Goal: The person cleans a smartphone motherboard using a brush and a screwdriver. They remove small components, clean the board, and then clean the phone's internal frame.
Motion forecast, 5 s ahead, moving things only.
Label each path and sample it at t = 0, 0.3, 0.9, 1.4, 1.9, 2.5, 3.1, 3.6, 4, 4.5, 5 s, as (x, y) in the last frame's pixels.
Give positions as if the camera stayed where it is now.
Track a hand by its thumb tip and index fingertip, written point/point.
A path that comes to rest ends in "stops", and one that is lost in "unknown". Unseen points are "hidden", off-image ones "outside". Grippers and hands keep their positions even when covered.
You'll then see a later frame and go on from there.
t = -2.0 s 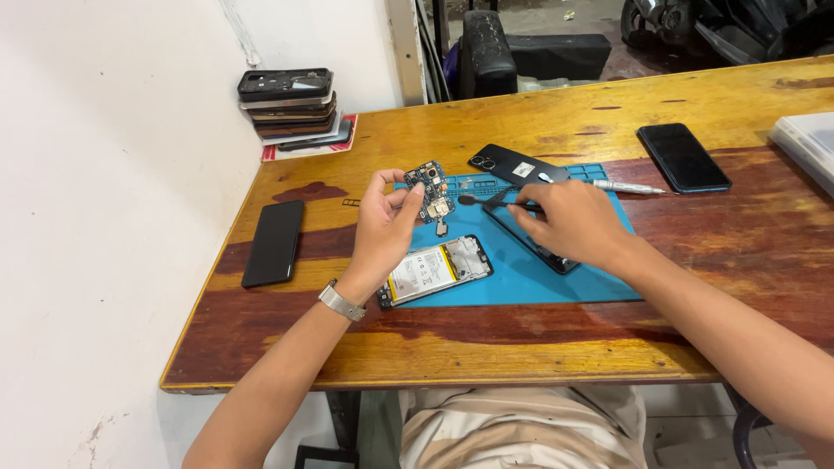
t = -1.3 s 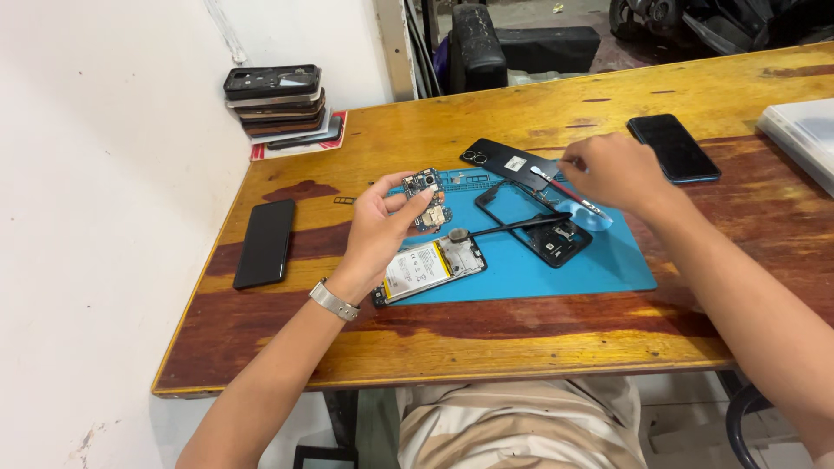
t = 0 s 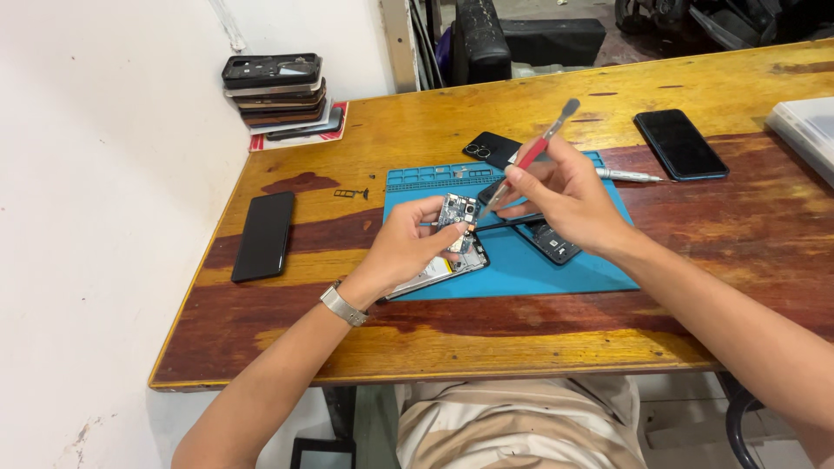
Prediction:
red-handled metal pry tool: (529, 155) (541, 178) (537, 187) (536, 185) (532, 194) (534, 199) (532, 202) (538, 192) (529, 191) stops
right hand: (515, 173)/(513, 168) (512, 180)/(526, 181) (510, 187)/(520, 189) (507, 186)/(518, 188) (492, 203)/(484, 213) (494, 201)/(485, 210) (491, 203)/(485, 211) (497, 204)/(487, 207) (495, 205)/(495, 209) (494, 211)/(496, 212) (493, 216)/(490, 215)

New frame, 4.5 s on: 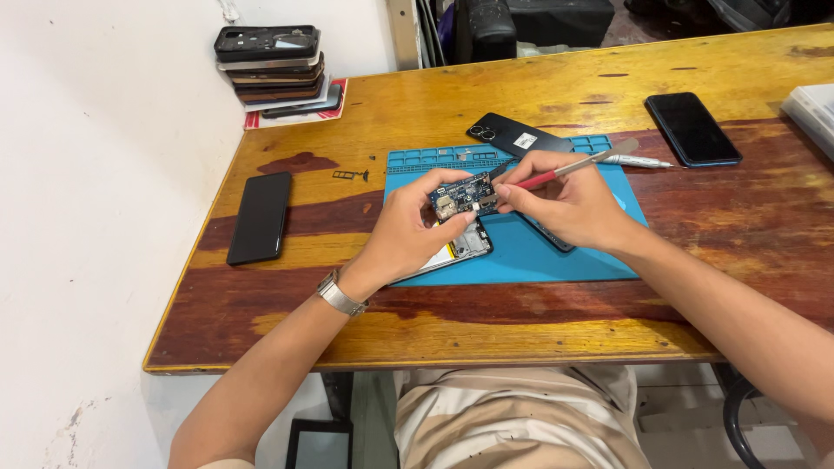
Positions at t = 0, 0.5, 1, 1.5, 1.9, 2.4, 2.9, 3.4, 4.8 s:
red-handled metal pry tool: (553, 175) (550, 178) (545, 181) (543, 183) (551, 180) (543, 188) (547, 181) (540, 187) (522, 244)
right hand: (503, 194)/(505, 195) (502, 199)/(499, 198) (500, 205)/(495, 201) (499, 209)/(496, 205) (505, 202)/(500, 201) (497, 209)/(494, 204) (501, 203)/(496, 200) (496, 211)/(493, 206) (494, 221)/(483, 203)

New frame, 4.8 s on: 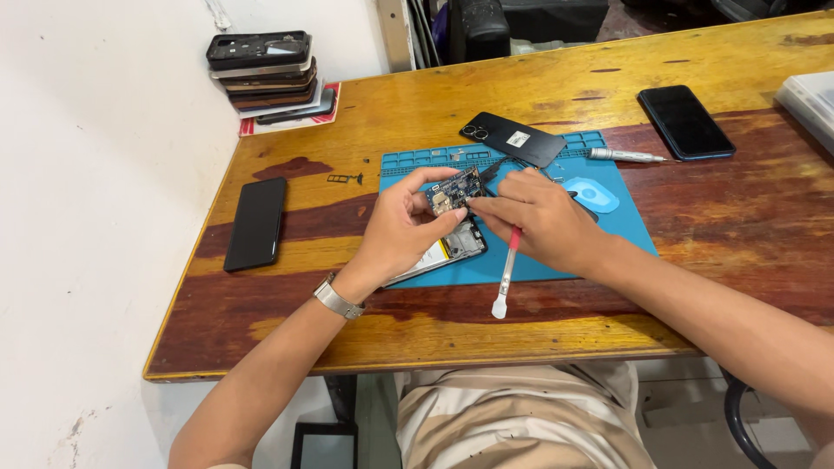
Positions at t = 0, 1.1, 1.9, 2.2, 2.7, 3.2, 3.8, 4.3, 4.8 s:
smartphone motherboard: (455, 193) (433, 181) (428, 181) (426, 178) (432, 180) (427, 179) (436, 189) (442, 195) (443, 195)
black cleaning brush: hidden (498, 213) (489, 180) (488, 179) (494, 180) (512, 184) (507, 195) stops
red-handled metal pry tool: (513, 245) (517, 207) (506, 182) (502, 177) (509, 174) (524, 180) (539, 188) (525, 202) (527, 203)
left hand: (463, 215)/(460, 175) (440, 193)/(429, 174) (438, 190)/(437, 165) (434, 186)/(439, 169) (438, 189)/(442, 171) (435, 186)/(438, 166) (447, 197)/(450, 187) (450, 200)/(458, 189) (451, 198)/(460, 190)
right hand: (484, 223)/(473, 206) (503, 231)/(513, 209) (500, 195)/(499, 182) (505, 187)/(501, 179) (510, 185)/(510, 180) (531, 185)/(531, 183) (503, 189)/(511, 184) (491, 198)/(477, 189) (492, 198)/(475, 187)

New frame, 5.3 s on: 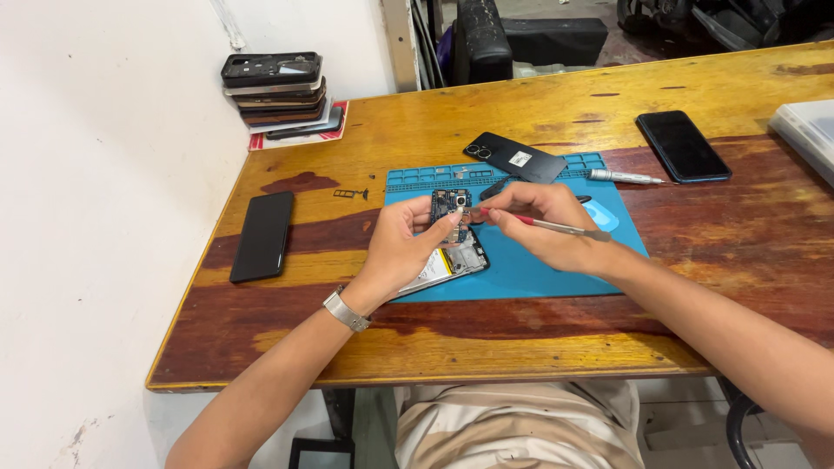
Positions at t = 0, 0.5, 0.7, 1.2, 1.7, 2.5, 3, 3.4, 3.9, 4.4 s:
smartphone motherboard: (450, 215) (453, 216) (452, 214) (454, 215) (454, 215) (443, 209) (438, 202) stops
black cleaning brush: (510, 214) (510, 214) (510, 214) (510, 214) (510, 214) (510, 214) (519, 218) (505, 185) (493, 212) (496, 202)
red-handled metal pry tool: (532, 221) (536, 220) (537, 217) (539, 220) (541, 219) (555, 206) (538, 217) (540, 209) (542, 218) (546, 214)
left hand: (458, 215)/(465, 215) (460, 216)/(469, 213) (459, 215)/(468, 210) (461, 219)/(467, 216) (463, 218)/(469, 216) (448, 210)/(455, 202) (438, 201)/(449, 190) stops
right hand: (493, 217)/(481, 213) (498, 218)/(484, 216) (499, 214)/(485, 211) (502, 215)/(489, 214) (501, 215)/(490, 213) (538, 200)/(506, 196) (534, 227)/(529, 215) (514, 196)/(518, 194) (502, 214)/(524, 224) (506, 207)/(519, 209)

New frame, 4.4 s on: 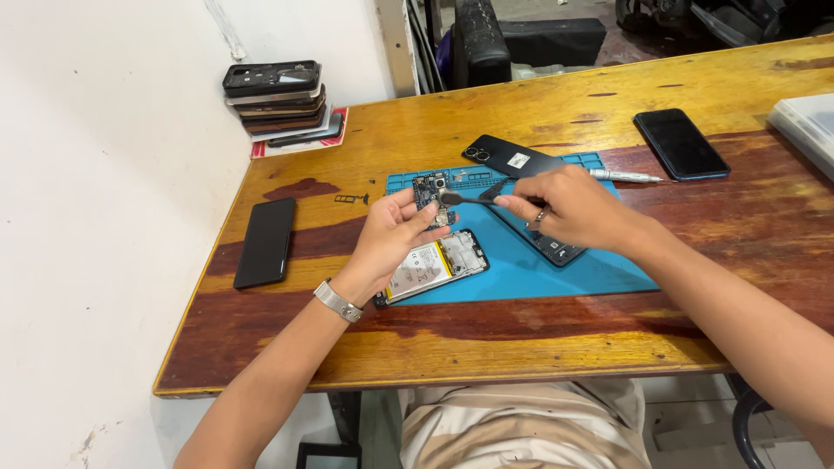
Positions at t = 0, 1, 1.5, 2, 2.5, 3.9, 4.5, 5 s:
black cleaning brush: (493, 202) (489, 196) (494, 193) (490, 201) (495, 191) (479, 215) (505, 231) (496, 236)
left hand: (438, 204)/(448, 194) (443, 202)/(450, 182) (440, 206)/(449, 187) (446, 213)/(458, 197) (440, 206)/(445, 187) (423, 191)/(439, 183) (436, 212)/(439, 205) (429, 214)/(431, 204)
right hand: (502, 207)/(516, 208) (498, 201)/(517, 208) (503, 196)/(524, 202) (494, 204)/(511, 204) (501, 194)/(521, 200) (490, 219)/(510, 217) (502, 234)/(531, 237) (493, 240)/(534, 242)

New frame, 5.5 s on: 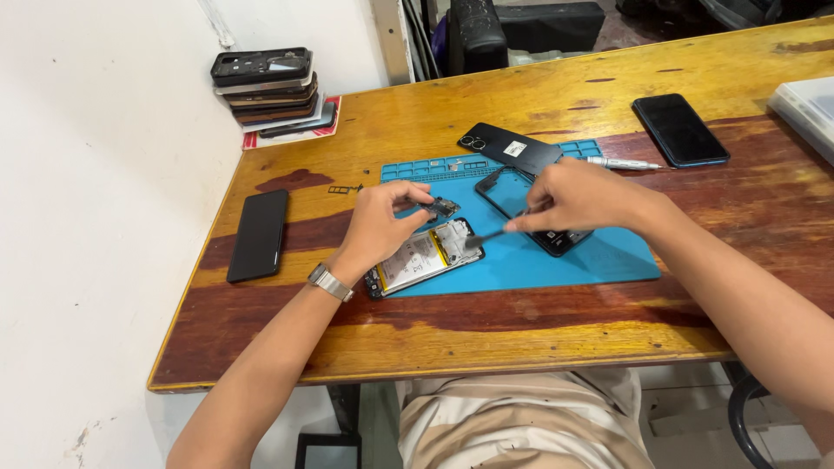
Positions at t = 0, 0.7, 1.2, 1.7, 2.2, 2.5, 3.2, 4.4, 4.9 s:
smartphone motherboard: (435, 207) (403, 207) (411, 199) (411, 199) (411, 199) (411, 199) (411, 199) (411, 199) hidden
black cleaning brush: (509, 231) (517, 210) (539, 199) (519, 197) stops
red-handled metal pry tool: (530, 210) (540, 202) (524, 203) (507, 181) (514, 180) (527, 164) (523, 174) (520, 195) (494, 198)
opened phone chassis with battery: (424, 258) (424, 258) (424, 258) (431, 255) (436, 251) (435, 250) (436, 253) (432, 245) (425, 205)
left hand: (428, 212)/(431, 200) (399, 218)/(401, 203) (446, 280)/(431, 213) (445, 281)/(420, 210) (434, 281)/(421, 220) (435, 281)/(431, 216) (446, 279)/(440, 217) (449, 270)/(431, 233) (438, 193)/(435, 184)
right hand: (515, 233)/(558, 226) (526, 220)/(546, 204) (514, 219)/(521, 203) (498, 200)/(502, 192) (502, 185)/(501, 186) (520, 149)/(517, 167) (508, 170)/(521, 186) (509, 199)/(502, 203) (492, 207)/(478, 201)

